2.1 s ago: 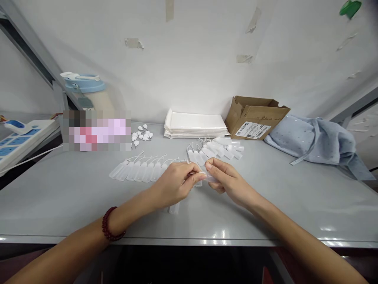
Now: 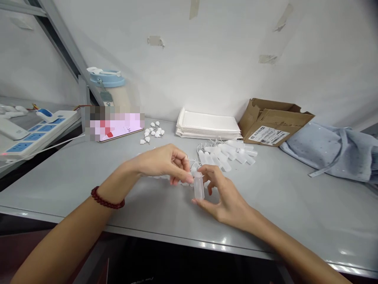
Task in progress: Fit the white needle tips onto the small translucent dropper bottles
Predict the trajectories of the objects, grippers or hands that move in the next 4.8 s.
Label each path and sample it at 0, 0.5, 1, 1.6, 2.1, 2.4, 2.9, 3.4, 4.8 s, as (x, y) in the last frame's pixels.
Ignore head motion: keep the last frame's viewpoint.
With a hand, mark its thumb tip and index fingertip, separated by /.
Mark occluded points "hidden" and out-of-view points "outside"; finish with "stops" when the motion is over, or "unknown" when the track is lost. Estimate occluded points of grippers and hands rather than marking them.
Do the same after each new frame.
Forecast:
translucent dropper bottle: (198, 186) (214, 177) (214, 182) (222, 188) (225, 183) (225, 182) (224, 181) (227, 184) (218, 167)
white needle tip cap: (191, 181) (204, 170) (206, 178) (212, 182) (213, 179) (215, 177) (215, 179) (216, 178) (208, 164)
left hand: (189, 183)/(184, 180) (210, 176)/(207, 174) (210, 184)/(203, 188) (217, 188)/(210, 192) (215, 183)/(221, 179) (218, 180)/(217, 173) (217, 174)/(219, 180) (220, 173)/(214, 185) (211, 165)/(208, 169)
right hand: (197, 200)/(198, 173) (216, 188)/(208, 171) (216, 191)/(204, 174) (215, 193)/(214, 181) (217, 177)/(218, 173) (217, 177)/(220, 172) (214, 183)/(219, 174) (215, 183)/(219, 170) (222, 163)/(216, 167)

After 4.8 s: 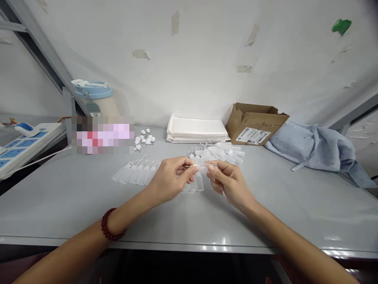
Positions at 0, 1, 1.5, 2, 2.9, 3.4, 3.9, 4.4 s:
translucent dropper bottle: (204, 170) (223, 146) hidden hidden hidden hidden hidden hidden
translucent dropper bottle: (200, 182) (200, 182) (200, 182) (199, 181) (218, 171) (209, 182) (208, 185) (204, 182)
white needle tip cap: (197, 167) (217, 141) hidden hidden hidden hidden hidden hidden
white needle tip cap: hidden hidden hidden hidden (196, 160) (202, 172) (200, 178) (198, 178)
left hand: (199, 168)/(197, 173) (144, 142)/(142, 148) (135, 153)/(133, 155) unknown
right hand: (209, 166)/(205, 169) (221, 150)/(221, 141) (207, 168)/(207, 165) (195, 194)/(197, 173) (213, 162)/(209, 165) (204, 170)/(205, 187) (201, 171)/(202, 189) (197, 185)/(199, 185)

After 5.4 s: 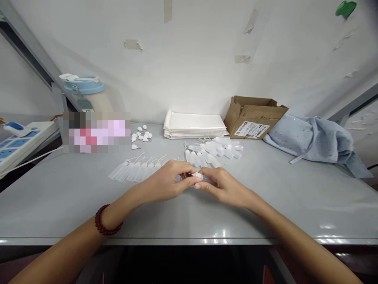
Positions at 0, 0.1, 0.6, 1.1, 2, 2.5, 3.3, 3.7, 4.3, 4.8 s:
translucent dropper bottle: (204, 179) (205, 179) (205, 179) (202, 164) (230, 138) (228, 146) hidden hidden hidden hidden
translucent dropper bottle: (190, 179) (190, 179) (190, 179) (190, 179) (190, 179) (190, 179) (190, 179) (194, 174) (203, 165) (206, 168)
white needle tip cap: (198, 176) (199, 176) (199, 176) (191, 163) (223, 132) hidden hidden hidden hidden hidden
white needle tip cap: hidden hidden hidden (134, 146) (134, 146) (133, 144) (166, 143) (173, 143) (194, 161) (197, 162)
left hand: (199, 177)/(191, 188) (197, 178)/(190, 187) (198, 177)/(197, 183) (193, 163)/(191, 174) (137, 140)/(137, 139) (133, 148)/(134, 147) (169, 143)/(165, 142) (180, 144)/(176, 143) (198, 161)/(196, 159) (197, 162)/(197, 161)
right hand: (195, 185)/(203, 188) (194, 186)/(206, 190) (194, 182)/(207, 189) (201, 168)/(197, 163) (224, 140)/(225, 133) (217, 145)/(228, 137) (186, 190)/(189, 166) (193, 185)/(194, 165) (201, 168)/(200, 162) (205, 165)/(205, 171)

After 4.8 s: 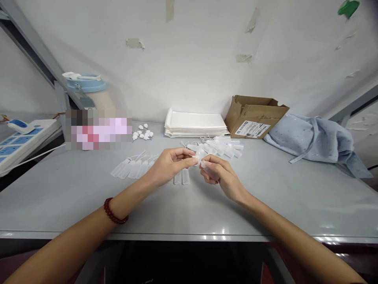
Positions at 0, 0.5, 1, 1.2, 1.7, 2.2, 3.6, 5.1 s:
translucent dropper bottle: (206, 166) (208, 174) (208, 176) (206, 175) (203, 173) (206, 176) (208, 175) (202, 166)
white needle tip cap: (197, 159) (198, 167) (198, 169) (197, 169) (195, 169) (197, 170) (201, 170) (195, 160)
left hand: (198, 160)/(197, 159) (200, 169)/(201, 167) (199, 170)/(201, 168) (198, 165)/(203, 168) (197, 160)/(194, 164) (200, 174)/(203, 173) (201, 176)/(200, 175) (196, 164)/(195, 170)
right hand: (205, 163)/(205, 169) (203, 163)/(203, 172) (200, 165)/(203, 176) (200, 167)/(205, 175) (198, 169)/(200, 177) (201, 167)/(206, 178) (203, 164)/(212, 179) (203, 172)/(196, 166)

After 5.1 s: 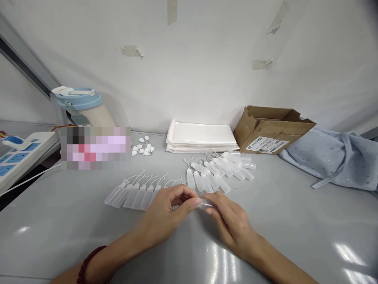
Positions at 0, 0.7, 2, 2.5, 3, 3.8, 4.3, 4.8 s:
translucent dropper bottle: (207, 205) (205, 201) (215, 163) hidden hidden hidden hidden hidden
translucent dropper bottle: (187, 204) (187, 204) (187, 204) (187, 204) (187, 201) (209, 207) (205, 210) (208, 209)
white needle tip cap: hidden hidden (150, 149) (162, 149) (174, 171) (191, 196) (193, 201) (195, 200)
left hand: (200, 201)/(199, 207) (197, 197)/(199, 199) (151, 147)/(148, 152) (162, 152)/(160, 155) (177, 176)/(172, 176) (193, 202)/(189, 200) (192, 207)/(196, 204) (194, 203)/(200, 202)
right hand: (209, 211)/(199, 202) (207, 206)/(198, 192) (207, 164)/(208, 159) (186, 204)/(196, 206) (189, 204)/(189, 200) (201, 196)/(200, 205) (196, 196)/(203, 212) (198, 192)/(202, 210)

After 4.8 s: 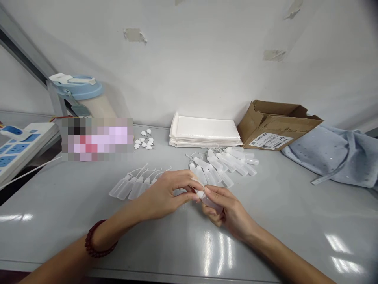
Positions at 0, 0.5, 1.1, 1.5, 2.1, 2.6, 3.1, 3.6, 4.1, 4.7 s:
translucent dropper bottle: (213, 203) (210, 203) (208, 203) (211, 204) (209, 203) (210, 188) (208, 192) (210, 191) stops
white needle tip cap: (201, 194) (200, 194) (200, 196) (202, 196) (201, 195) (199, 185) (199, 188) (199, 188) (201, 189) (200, 185)
left hand: (200, 197)/(206, 196) (200, 196)/(202, 198) (202, 196)/(198, 202) (203, 198)/(202, 200) (202, 197)/(193, 210) (199, 188)/(195, 197) (199, 191)/(196, 199) (196, 183)/(189, 200) (198, 191)/(199, 193) (194, 183)/(191, 190)
right hand: (204, 187)/(207, 203) (203, 187)/(209, 203) (203, 189)/(209, 209) (203, 186)/(206, 209) (204, 187)/(209, 210) (206, 187)/(204, 196) (208, 186)/(206, 201) (208, 194)/(202, 194) (208, 185)/(206, 201) (207, 185)/(199, 192)

